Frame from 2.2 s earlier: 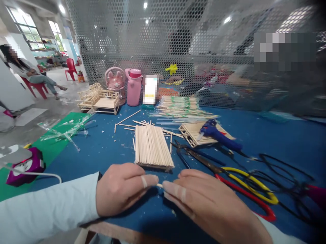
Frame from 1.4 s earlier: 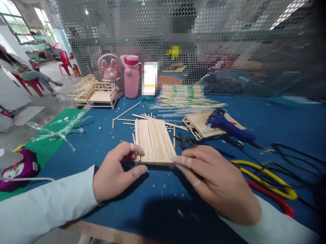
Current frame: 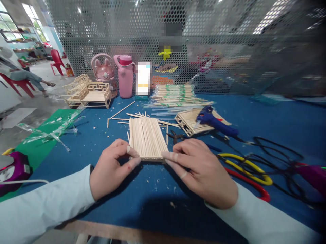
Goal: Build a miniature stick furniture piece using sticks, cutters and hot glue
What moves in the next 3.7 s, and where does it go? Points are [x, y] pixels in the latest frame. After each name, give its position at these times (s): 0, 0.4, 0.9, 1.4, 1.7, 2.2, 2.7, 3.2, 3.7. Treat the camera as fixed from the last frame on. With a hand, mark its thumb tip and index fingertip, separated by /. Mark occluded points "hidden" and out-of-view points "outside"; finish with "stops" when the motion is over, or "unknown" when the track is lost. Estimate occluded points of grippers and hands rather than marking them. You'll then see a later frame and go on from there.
short wooden stick: [151, 157] [154, 158] [153, 157] [152, 157] [152, 156] [149, 156] [147, 156] [145, 153] [149, 156]
left hand: [137, 157]/[138, 159] [136, 158]/[138, 158] [137, 157]/[138, 160] [135, 159]/[137, 154] [138, 156]/[138, 157] [138, 156]/[137, 153] [124, 163]/[126, 154] [136, 143]/[135, 128] [141, 152]/[138, 132]
right hand: [168, 158]/[162, 156] [179, 157]/[170, 154] [172, 158]/[166, 159] [177, 158]/[169, 151] [167, 157]/[163, 156] [165, 158]/[161, 155] [163, 162]/[158, 145] [162, 149]/[156, 139] [160, 151]/[158, 132]

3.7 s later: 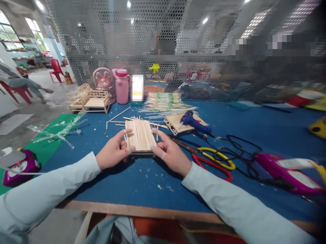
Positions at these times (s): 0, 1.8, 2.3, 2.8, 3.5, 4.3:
slatted wooden stick platform: [140, 136] [141, 145] [143, 147] [139, 147] [146, 142] [146, 142]
short wooden stick: [142, 151] [128, 163] [118, 145] [117, 141] [136, 125] [136, 125]
left hand: [135, 147]/[133, 132] [130, 141]/[130, 138] [137, 134]/[140, 133] [115, 164]/[113, 158] [124, 137]/[126, 131] [124, 131]/[121, 130]

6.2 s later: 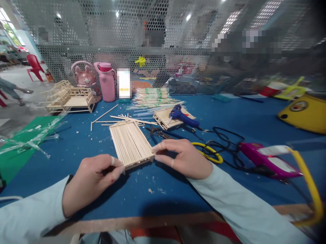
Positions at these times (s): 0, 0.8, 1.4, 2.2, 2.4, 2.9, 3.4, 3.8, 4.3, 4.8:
short wooden stick: [139, 160] [137, 161] [138, 160] [138, 161] [137, 170] [144, 164] [117, 138] [121, 141] [121, 146] [124, 149]
scissors with red and yellow handles: [204, 152] [204, 152] [204, 152] [204, 152] [204, 152] [204, 152] [204, 152] [185, 150] [189, 153] [189, 171]
left hand: [121, 168]/[122, 172] [123, 172]/[117, 165] [120, 170]/[121, 168] [119, 165]/[120, 170] [122, 160]/[123, 167] [142, 162]/[147, 158] [123, 135]/[127, 142] [127, 141]/[128, 145] [129, 148]/[128, 150] [123, 146]/[132, 156]
right hand: [155, 156]/[152, 154] [154, 153]/[152, 157] [155, 153]/[153, 158] [154, 156]/[151, 161] [153, 177]/[148, 180] [144, 175]/[137, 187] [162, 144]/[167, 150] [172, 146]/[175, 151] [207, 159]/[187, 143] [179, 172]/[172, 150]

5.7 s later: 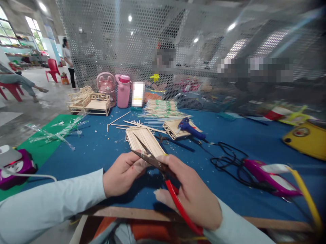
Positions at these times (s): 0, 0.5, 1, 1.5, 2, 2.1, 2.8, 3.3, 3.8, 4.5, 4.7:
short wooden stick: [146, 157] [148, 161] [146, 156] [146, 158] [145, 162] [146, 162] [150, 169] [145, 151] [145, 154] [144, 159] [143, 157]
left hand: [148, 160]/[149, 173] [150, 164]/[159, 174] [148, 155]/[149, 167] [145, 163]/[148, 172] [146, 166]/[148, 177] [145, 167]/[150, 177] [148, 165]/[149, 179] [142, 151]/[145, 163] [144, 155]/[146, 169] [143, 157]/[145, 170] [143, 154]/[141, 170]
right hand: [152, 190]/[152, 164] [159, 181]/[156, 174] [159, 174]/[161, 168] [148, 192]/[152, 162] [147, 197]/[150, 161] [149, 202]/[149, 162] [153, 182]/[155, 171] [147, 173]/[154, 153] [144, 176]/[152, 154] [145, 172]/[148, 164] [146, 171]/[149, 163]

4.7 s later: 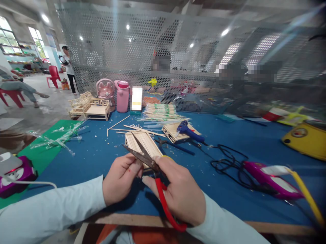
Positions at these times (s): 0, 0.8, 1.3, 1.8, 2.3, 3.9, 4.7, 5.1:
short wooden stick: [142, 161] [144, 164] [144, 159] [144, 162] [146, 170] [145, 154] [157, 160] [148, 165]
scissors with red and yellow handles: [157, 174] [158, 176] [167, 175] [166, 177] [167, 184] [188, 164] [201, 168] [201, 168]
left hand: [142, 159]/[141, 175] [144, 162]/[143, 180] [144, 162]/[141, 177] [145, 164]/[142, 181] [147, 174]/[147, 189] [139, 160]/[146, 147] [156, 162]/[156, 164] [139, 172]/[132, 162]
right hand: [146, 176]/[148, 168] [143, 181]/[150, 168] [149, 176]/[151, 179] [149, 194]/[155, 172] [152, 207]/[154, 178] [194, 180]/[188, 164] [161, 165]/[155, 160] [162, 161]/[155, 159]

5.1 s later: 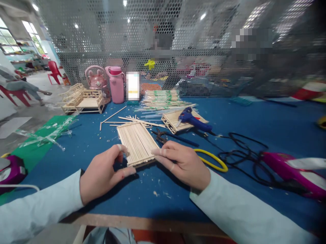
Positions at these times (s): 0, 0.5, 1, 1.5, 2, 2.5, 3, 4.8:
short wooden stick: [141, 161] [137, 156] [137, 155] [138, 155] [136, 155] [139, 153] [120, 130] [117, 140]
left hand: [131, 168]/[124, 157] [122, 159]/[123, 155] [121, 156]/[121, 159] [122, 157]/[123, 160] [118, 153]/[121, 150] [131, 152]/[130, 157] [115, 134]/[119, 139] [127, 148]/[118, 151]
right hand: [157, 156]/[150, 154] [152, 154]/[146, 154] [151, 154]/[147, 153] [154, 154]/[149, 153] [155, 153]/[149, 151] [192, 131]/[182, 122] [194, 130]/[194, 117] unknown

